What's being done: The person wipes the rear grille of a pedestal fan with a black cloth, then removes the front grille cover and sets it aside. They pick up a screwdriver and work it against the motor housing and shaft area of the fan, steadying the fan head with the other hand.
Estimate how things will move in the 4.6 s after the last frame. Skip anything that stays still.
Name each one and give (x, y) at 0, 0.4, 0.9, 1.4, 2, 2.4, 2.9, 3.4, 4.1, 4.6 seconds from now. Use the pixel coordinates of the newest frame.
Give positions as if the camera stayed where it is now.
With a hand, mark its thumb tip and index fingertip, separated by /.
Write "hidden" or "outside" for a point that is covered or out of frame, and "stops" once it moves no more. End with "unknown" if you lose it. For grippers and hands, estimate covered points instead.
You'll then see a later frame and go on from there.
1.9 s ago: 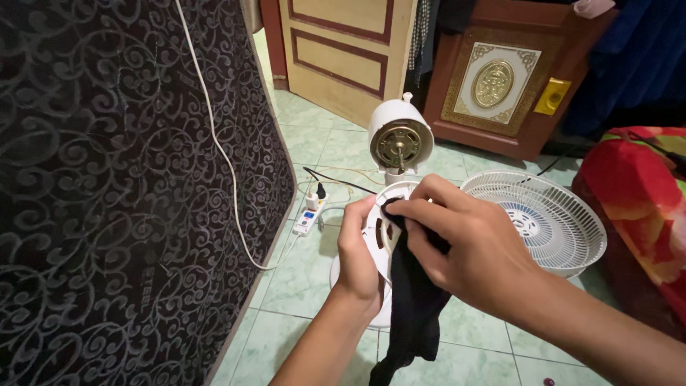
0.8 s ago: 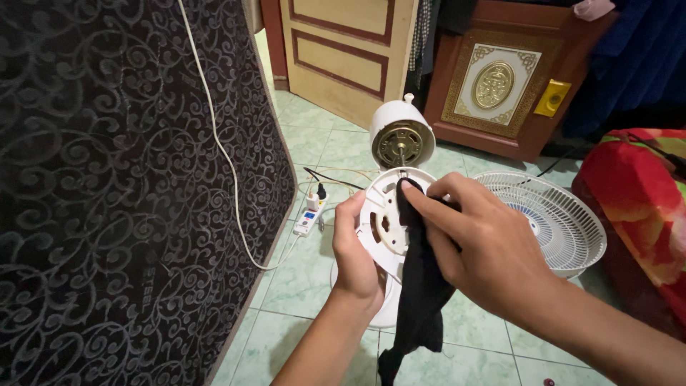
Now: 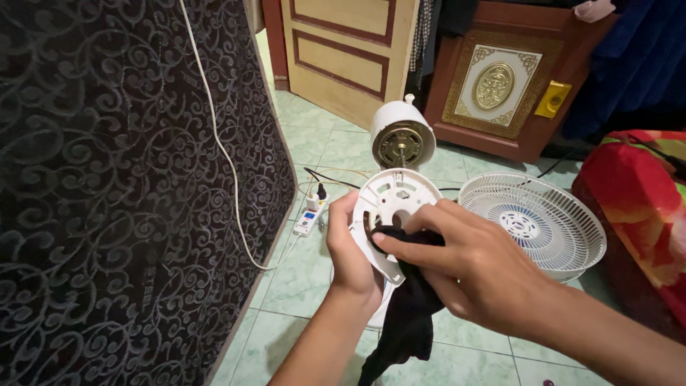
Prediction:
round white slotted motor cover: (399, 220) (392, 209) (395, 207) (414, 213) (405, 216) (391, 213) (394, 222) (396, 220) (402, 209) (417, 206)
black cloth: (409, 300) (402, 301) (423, 277) (437, 291) (405, 292) (394, 307) (429, 314) (405, 302) (406, 276) (414, 305)
left hand: (350, 192)/(392, 189) (340, 186)/(378, 178) (336, 186)/(383, 169) (371, 187)/(407, 188) (361, 188)/(396, 195) (332, 185)/(380, 186) (351, 188)/(383, 194) (331, 200)/(383, 196) (353, 198)/(388, 197) (376, 191)/(405, 198)
right hand: (424, 270)/(379, 242) (433, 276)/(384, 247) (447, 239)/(416, 191) (442, 252)/(416, 218) (424, 264)/(404, 222) (413, 282)/(385, 221) (427, 255)/(404, 222) (408, 281)/(382, 227) (420, 270)/(395, 228) (434, 277)/(420, 216)

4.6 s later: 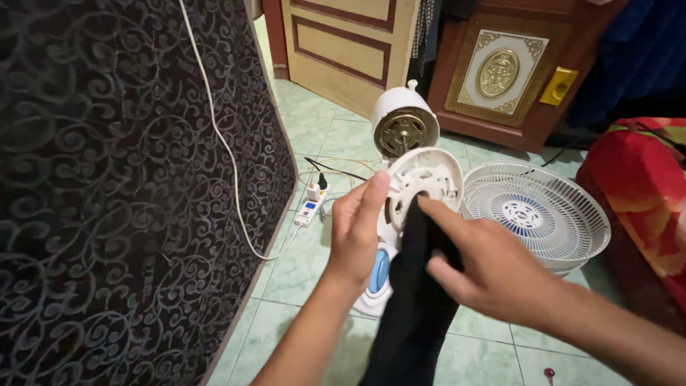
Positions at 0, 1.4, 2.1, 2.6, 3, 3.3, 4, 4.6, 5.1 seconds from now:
round white slotted motor cover: (420, 195) (425, 185) (415, 180) (414, 183) (420, 205) (435, 202) (440, 206) (420, 146) (440, 154)
black cloth: (416, 295) (473, 273) (448, 262) (462, 257) (471, 273) (484, 281) (508, 301) (457, 221) (467, 228)
left hand: (378, 181)/(408, 187) (359, 170)/(411, 163) (359, 179)/(396, 160) (355, 180)/(394, 161) (366, 175)/(416, 168) (382, 166)/(426, 160) (386, 179)/(436, 173) (371, 116)/(415, 114) (402, 119)/(440, 117)
right hand: (436, 267)/(422, 206) (439, 207)/(418, 179) (458, 192)/(447, 159) (468, 186)/(459, 154) (452, 177)/(457, 158) (441, 187)/(444, 162) (461, 196)/(452, 160) (439, 125)/(439, 93) (448, 161)/(445, 133)

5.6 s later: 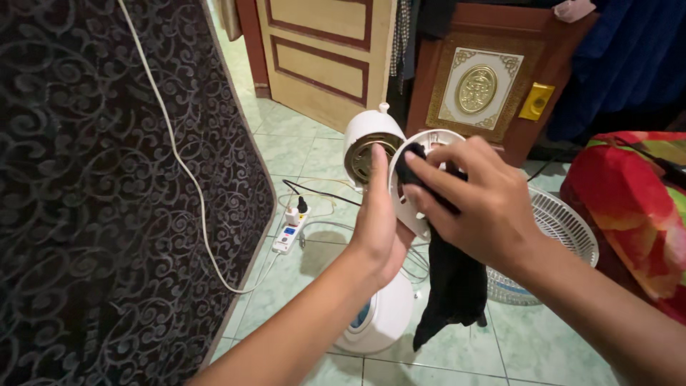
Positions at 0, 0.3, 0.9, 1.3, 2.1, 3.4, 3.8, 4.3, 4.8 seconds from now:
round white slotted motor cover: (423, 180) (419, 179) (425, 186) (430, 194) (399, 198) (479, 254) (480, 263) (468, 254) (406, 207)
black cloth: (456, 263) (433, 269) (457, 268) (477, 264) (461, 275) (588, 298) (535, 362) stops
left hand: (374, 147)/(426, 149) (377, 150)/(421, 145) (373, 150)/(426, 147) (390, 161)/(433, 156) (351, 170)/(392, 163) (468, 214)/(482, 236) (486, 235)/(483, 245) (480, 274)/(467, 234) (400, 227)/(397, 200)
right hand: (417, 191)/(411, 161) (420, 174)/(427, 155) (445, 181)/(453, 160) (432, 157)/(443, 147) (477, 196)/(484, 180) (613, 221)/(633, 228) (528, 276)/(537, 284) (484, 244)/(472, 234) (427, 190)/(424, 188)

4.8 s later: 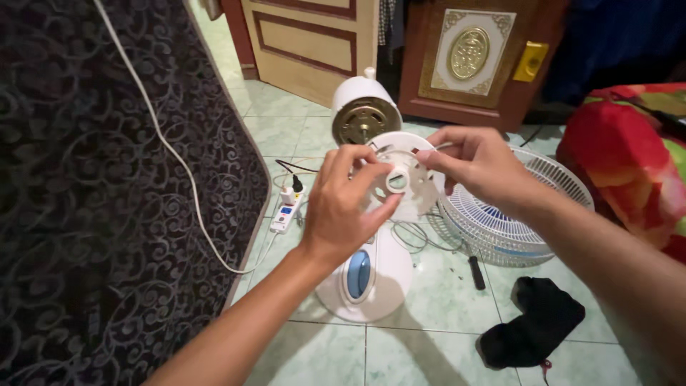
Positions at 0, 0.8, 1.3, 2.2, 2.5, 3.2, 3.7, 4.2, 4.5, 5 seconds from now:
round white slotted motor cover: (400, 177) (384, 146) (383, 136) stops
left hand: (395, 197)/(389, 169) (378, 165)/(368, 143) (346, 146)/(335, 104) (359, 133)/(351, 115) (356, 125)/(350, 114) (354, 117)/(349, 108) (352, 121)/(350, 109) stops
right hand: (421, 158)/(417, 157) (412, 134)/(413, 128) (417, 123)/(411, 116) (416, 117)/(422, 110) (414, 115)/(420, 112) (409, 114)/(419, 107) (409, 116)/(413, 107) (404, 121)/(413, 110) stops

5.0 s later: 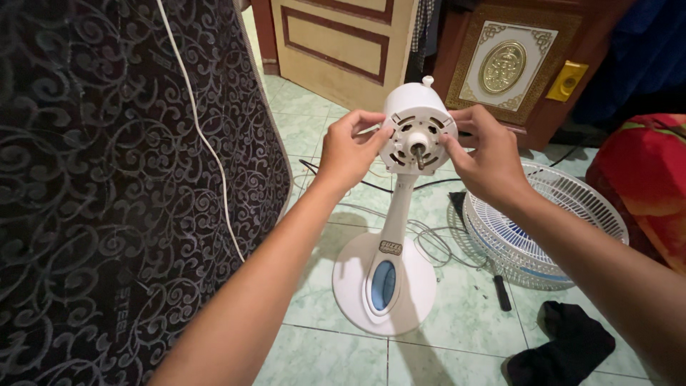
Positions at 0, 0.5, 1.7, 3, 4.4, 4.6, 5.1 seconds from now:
left hand: (388, 131)/(382, 120) (392, 131)/(376, 113) (388, 134)/(385, 97) (419, 125)/(412, 80) (380, 178)/(392, 87) (379, 184)/(387, 92) (393, 170)/(395, 86)
right hand: (441, 136)/(450, 122) (440, 136)/(449, 121) (446, 140)/(446, 107) (443, 124)/(433, 102) (434, 183)/(440, 108) (423, 189)/(447, 108) (399, 177)/(459, 109)

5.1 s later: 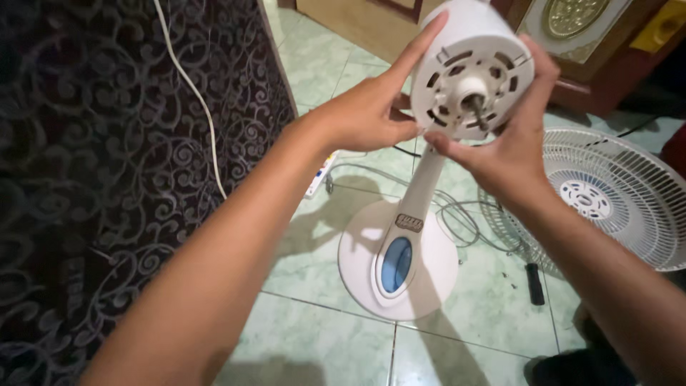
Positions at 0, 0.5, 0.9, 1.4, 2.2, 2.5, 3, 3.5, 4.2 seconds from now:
round white slotted motor cover: (473, 89) (481, 84) (466, 87) (452, 87) (444, 83) (452, 86) (480, 81) (490, 81) (487, 83)
left hand: (420, 130)/(436, 13) (429, 116)/(447, 7) (433, 136)/(422, 14) (440, 140)/(410, 14) (441, 138)/(400, 31) (406, 135)/(406, 34) (429, 130)/(426, 30) (440, 131)/(434, 121) (430, 135)/(410, 89)
right hand: (427, 139)/(522, 49) (436, 136)/(525, 47) (460, 145)/(514, 38) (467, 145)/(503, 41) (463, 143)/(504, 31) (422, 138)/(508, 39) (436, 129)/(524, 40) (450, 131)/(532, 40) (452, 136)/(525, 42)

